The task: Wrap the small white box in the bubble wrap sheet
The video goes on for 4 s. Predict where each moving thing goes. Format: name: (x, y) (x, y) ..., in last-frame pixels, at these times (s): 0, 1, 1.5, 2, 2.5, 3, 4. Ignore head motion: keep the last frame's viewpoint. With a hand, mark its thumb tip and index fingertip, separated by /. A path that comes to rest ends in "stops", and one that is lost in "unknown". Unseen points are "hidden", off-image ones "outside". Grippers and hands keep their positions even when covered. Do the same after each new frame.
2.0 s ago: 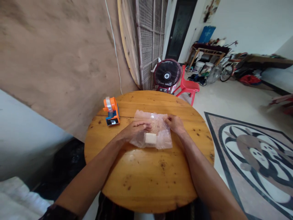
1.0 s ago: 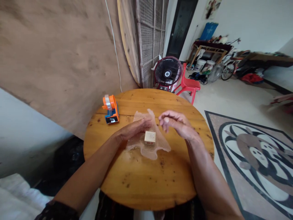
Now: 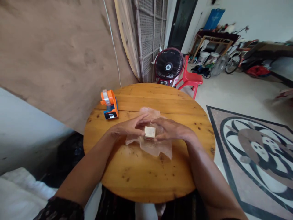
small white box: (150, 133) (183, 130) stops
bubble wrap sheet: (150, 134) (140, 133) (147, 130) (148, 130) (147, 130) (149, 129) (149, 132)
left hand: (145, 134)/(149, 114) (150, 143)/(156, 127) unknown
right hand: (154, 140)/(147, 123) (147, 135)/(141, 133) (146, 120)/(148, 116) (153, 123)/(155, 114) (153, 122)/(156, 114) (158, 121)/(159, 114) (154, 137)/(155, 118)

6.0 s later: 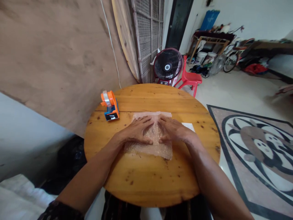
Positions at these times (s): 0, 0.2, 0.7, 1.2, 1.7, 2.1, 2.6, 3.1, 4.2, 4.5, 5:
small white box: (188, 127) (188, 127) (183, 130) (140, 140) (149, 125) (150, 126) stops
left hand: (152, 144)/(154, 122) (152, 145)/(154, 123) (151, 145)/(155, 123) (150, 139)/(154, 121) (152, 145)/(152, 114) stops
right hand: (161, 141)/(157, 123) (164, 137)/(159, 121) (187, 135)/(185, 126) (149, 147)/(145, 136) (151, 131)/(146, 121) (152, 133)/(148, 120) (150, 133)/(147, 124) (154, 124)/(148, 120) (159, 114)/(155, 105) (161, 112)/(156, 105) (163, 110)/(156, 105)

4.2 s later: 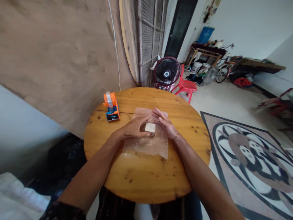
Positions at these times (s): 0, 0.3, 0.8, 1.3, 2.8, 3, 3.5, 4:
bubble wrap sheet: (151, 132) (152, 131) (152, 131) (154, 125) (153, 127) (152, 127) (152, 127) (149, 127)
right hand: (159, 118)/(156, 109) (160, 116)/(156, 109) (162, 115)/(156, 109) (166, 112)/(156, 109) (155, 129)/(153, 112) (154, 129)/(153, 112) (152, 128)/(154, 111) (152, 127)/(153, 111)

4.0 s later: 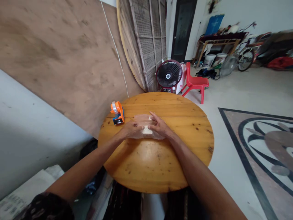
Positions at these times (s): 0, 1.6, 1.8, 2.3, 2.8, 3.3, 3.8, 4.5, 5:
bubble wrap sheet: (146, 127) (147, 126) (147, 126) (149, 127) (150, 127) stops
left hand: (144, 128)/(137, 130) (144, 127)/(139, 118) (144, 125)/(139, 117) (146, 125)/(146, 125) (147, 127)/(148, 127) (146, 131)/(149, 132) (146, 132)/(149, 128) stops
right hand: (148, 127)/(149, 112) (149, 127)/(148, 112) (149, 128)/(147, 112) (148, 127)/(148, 113) (148, 127)/(148, 113) (149, 127)/(149, 115) (154, 120)/(152, 111) (154, 115)/(155, 110) (159, 114)/(160, 108)

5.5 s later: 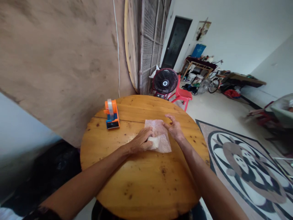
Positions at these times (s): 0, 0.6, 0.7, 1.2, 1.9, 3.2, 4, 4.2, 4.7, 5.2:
right hand: (163, 123)/(164, 116) (162, 121)/(162, 120) (163, 122)/(162, 120) (155, 124)/(154, 116) (158, 123)/(155, 117) (156, 118)/(155, 117) (156, 117)/(157, 120) (156, 117)/(156, 119) (158, 116)/(156, 116) (170, 141)/(172, 145)

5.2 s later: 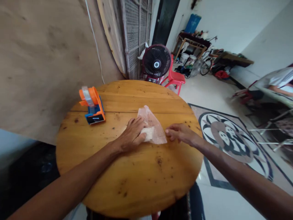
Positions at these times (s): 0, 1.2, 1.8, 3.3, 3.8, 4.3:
bubble wrap sheet: (151, 127) (143, 126) (143, 125) (144, 124) (145, 123) (147, 122)
left hand: (146, 135)/(148, 130) (147, 135)/(147, 132) (142, 131)/(150, 120) (146, 135)/(146, 138) (147, 132)/(146, 136) (147, 133)/(148, 136)
right hand: (165, 131)/(167, 134) (148, 136)/(148, 141) (147, 138)/(146, 140) (149, 111)/(144, 103) (146, 106)/(148, 107) (150, 108)/(151, 108)

